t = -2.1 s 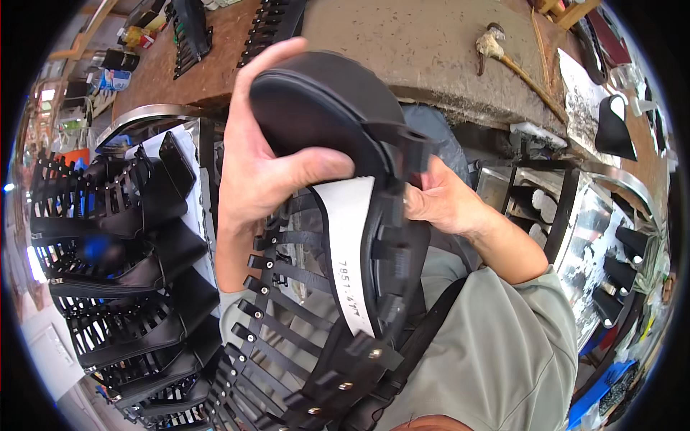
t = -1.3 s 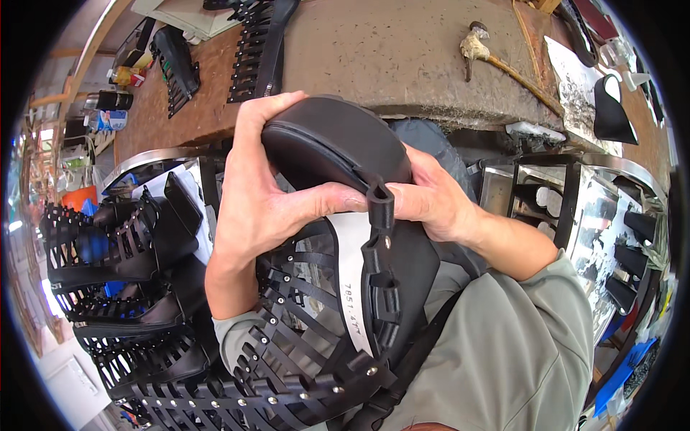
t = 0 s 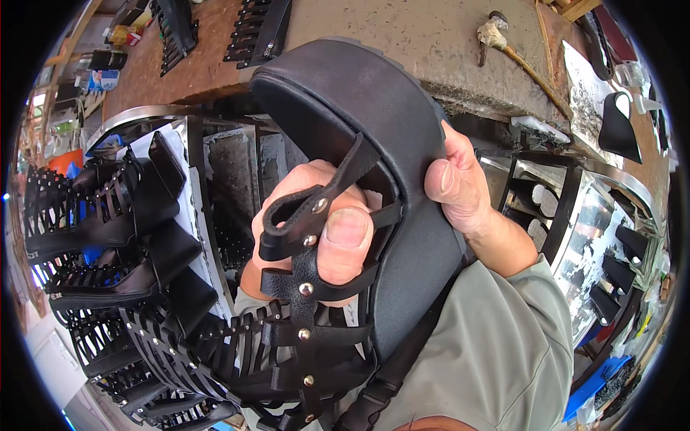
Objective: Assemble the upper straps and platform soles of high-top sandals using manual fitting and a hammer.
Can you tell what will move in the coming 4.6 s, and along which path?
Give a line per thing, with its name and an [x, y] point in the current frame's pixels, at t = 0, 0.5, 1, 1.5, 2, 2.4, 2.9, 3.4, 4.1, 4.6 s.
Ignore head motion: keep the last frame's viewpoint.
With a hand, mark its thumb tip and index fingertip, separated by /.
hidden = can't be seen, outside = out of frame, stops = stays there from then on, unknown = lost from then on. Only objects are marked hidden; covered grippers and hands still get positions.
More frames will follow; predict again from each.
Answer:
black strappy platform sandal: [361, 237] [361, 236] [358, 233] [363, 240] [343, 240] [348, 238] [307, 207] [393, 96] [367, 166] [397, 71]
left hand: [366, 223]/[363, 210] [374, 217]/[369, 206] [378, 191]/[356, 202] [371, 252]/[383, 246] [327, 279]/[310, 273] [324, 285]/[311, 274] [289, 156]/[277, 117] [250, 100]/[236, 73] [183, 200]/[142, 134] [254, 118]/[246, 72]
right hand: [445, 176]/[382, 98] [447, 174]/[384, 100] [423, 191]/[381, 101] [428, 220]/[367, 93] [411, 234]/[361, 99] [428, 258]/[375, 108] [345, 115]/[309, 118] [452, 117]/[385, 108] [568, 131]/[504, 62] [454, 98]/[452, 31]

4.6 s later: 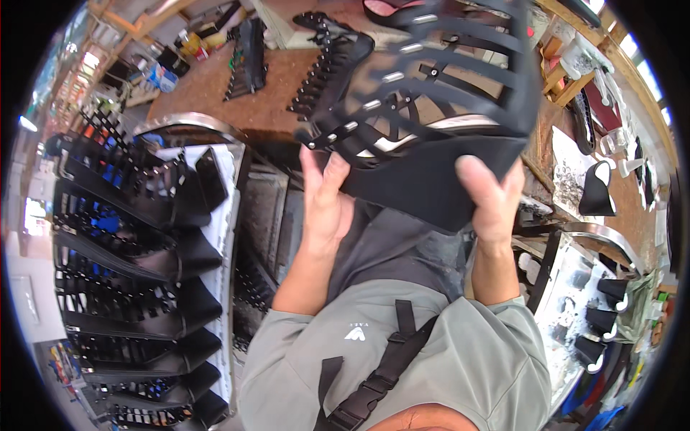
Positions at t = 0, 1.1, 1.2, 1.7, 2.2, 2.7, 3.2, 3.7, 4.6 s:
black strappy platform sandal: [431, 145] [323, 79] [341, 76] [408, 247] [422, 245] [420, 239] [406, 248] [410, 258] [403, 252]
left hand: [337, 155]/[327, 124] [292, 140]/[330, 109] [294, 133]/[329, 108] [403, 222]/[401, 156] [405, 260]/[384, 181] [400, 255]/[383, 178] [395, 257]/[386, 185] [395, 273]/[389, 182] [389, 228]/[371, 173]
right hand: [461, 161]/[464, 124] [346, 152]/[381, 108] [351, 146]/[382, 110] [433, 203]/[432, 126] [427, 247]/[425, 157] [426, 240]/[425, 161] [421, 223]/[420, 163] [410, 253]/[413, 157] [420, 218]/[415, 180]

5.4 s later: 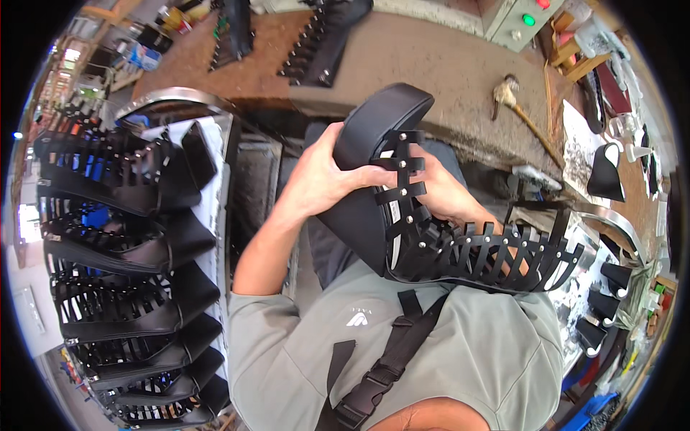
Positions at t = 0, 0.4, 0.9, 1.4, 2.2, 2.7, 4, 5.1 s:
black strappy platform sandal: [388, 205] [351, 166] [315, 209] [358, 210] [407, 234] [396, 84] outside outside
left hand: [382, 175]/[356, 127] [258, 160]/[258, 107] [213, 177]/[251, 100] [253, 178]/[250, 99] [390, 120]/[356, 85] [407, 191]/[372, 106] unknown
right hand: [383, 172]/[383, 152] [426, 152]/[397, 143] [419, 192]/[365, 190] [375, 166]/[354, 157] [417, 162]/[379, 152] [482, 119]/[470, 113] unknown

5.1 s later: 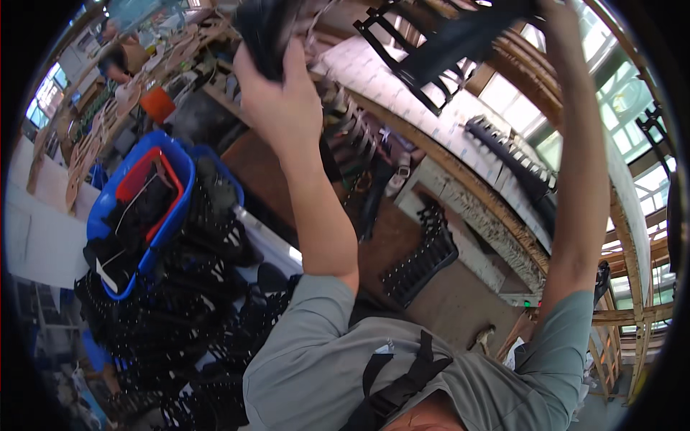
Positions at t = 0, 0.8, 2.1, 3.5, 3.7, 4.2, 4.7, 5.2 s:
black studded strappy sandal upper: [423, 259] [439, 262] [411, 359] [391, 366] [405, 376] [451, 377] [465, 399] [439, 383]
black studded strappy sandal upper: [453, 45] [529, 330] [425, 275] stops
black studded strappy sandal upper: [270, 30] [340, 205] stops
black wedge sole with white top: [483, 289] [483, 289] [483, 289] [473, 294] [452, 334] [454, 364] [445, 323] [460, 329]
left hand: [311, 39]/[279, 34] [432, 208]/[412, 202] [394, 349]/[402, 337] [391, 357]/[393, 349] [404, 363]/[408, 352] [448, 355]/[455, 343] [442, 305]/[438, 287] [465, 331]/[468, 321]
right hand: outside [545, 337]/[555, 317] [396, 368]/[425, 340] [485, 298]/[498, 289] [463, 340]/[485, 332] [470, 364]/[482, 358] [470, 373]/[468, 368] [449, 371]/[447, 367]

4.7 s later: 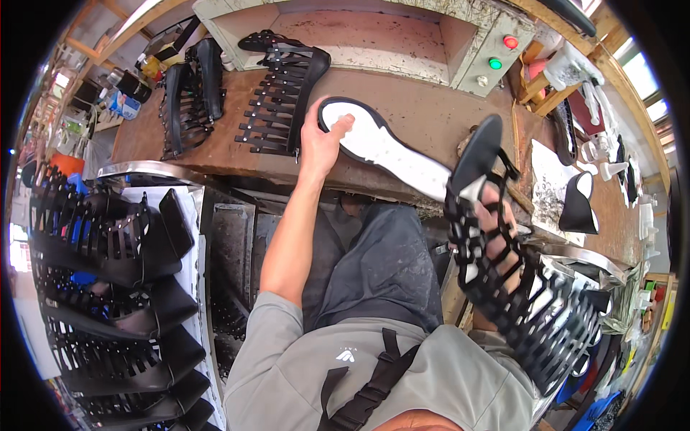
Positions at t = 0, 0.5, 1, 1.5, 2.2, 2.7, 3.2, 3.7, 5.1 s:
black studded strappy sandal upper: [501, 264] [439, 247] [427, 223] [424, 220] [424, 225] [436, 218] [435, 226] [433, 234] [478, 229]
black wedge sole with white top: [388, 151] [386, 123] [374, 123] [374, 128] [377, 135] [383, 132] [387, 136] [381, 137] [405, 191]
left hand: [351, 120]/[332, 103] [384, 111]/[377, 92] [392, 164]/[376, 95] [390, 160]/[378, 99] [386, 157]/[379, 105] [392, 162]/[389, 101] [396, 165]/[390, 101] [400, 152]/[383, 111] [369, 147]/[349, 123]
right hand: [476, 200]/[467, 195] [438, 222]/[426, 213] [426, 216]/[415, 204] [420, 215]/[412, 203] [419, 212]/[408, 199] [414, 195]/[415, 199] [415, 199]/[415, 200] [412, 210]/[416, 209] [510, 224]/[488, 213]

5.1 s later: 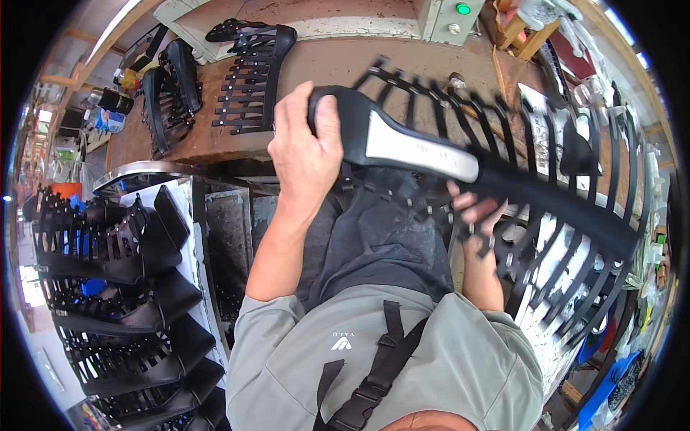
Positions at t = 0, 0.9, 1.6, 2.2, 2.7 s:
black studded strappy sandal upper: [464, 172] [426, 319] [407, 332] [416, 341] [423, 335]
black wedge sole with white top: [383, 145] [346, 252] [325, 294] [341, 306] [355, 306]
left hand: [330, 102]/[307, 84] [341, 254]/[348, 195] [344, 349]/[329, 258] [354, 361]/[342, 270] [380, 356]/[348, 267]
right hand: [503, 169]/[476, 158] [390, 285]/[376, 250] [372, 291]/[364, 267] [379, 307]/[370, 281] [385, 305]/[384, 272]

